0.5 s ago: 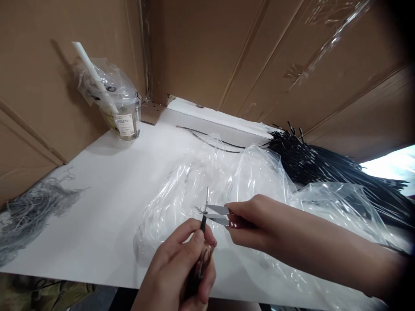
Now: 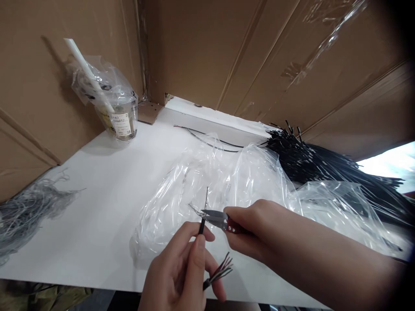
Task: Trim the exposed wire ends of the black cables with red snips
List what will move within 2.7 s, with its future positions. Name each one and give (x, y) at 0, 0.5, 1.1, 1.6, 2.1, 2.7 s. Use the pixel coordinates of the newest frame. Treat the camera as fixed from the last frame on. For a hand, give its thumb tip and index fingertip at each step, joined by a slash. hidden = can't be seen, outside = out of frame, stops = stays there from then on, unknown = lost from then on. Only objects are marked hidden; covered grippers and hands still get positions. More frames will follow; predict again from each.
red snips: (224, 221) (216, 215) (225, 219) (241, 223) (235, 229) (219, 216)
right hand: (226, 236)/(236, 248) (216, 225)/(232, 238) (223, 230)/(243, 243) (236, 234)/(259, 253) (232, 242)/(248, 258) (219, 227)/(232, 242)

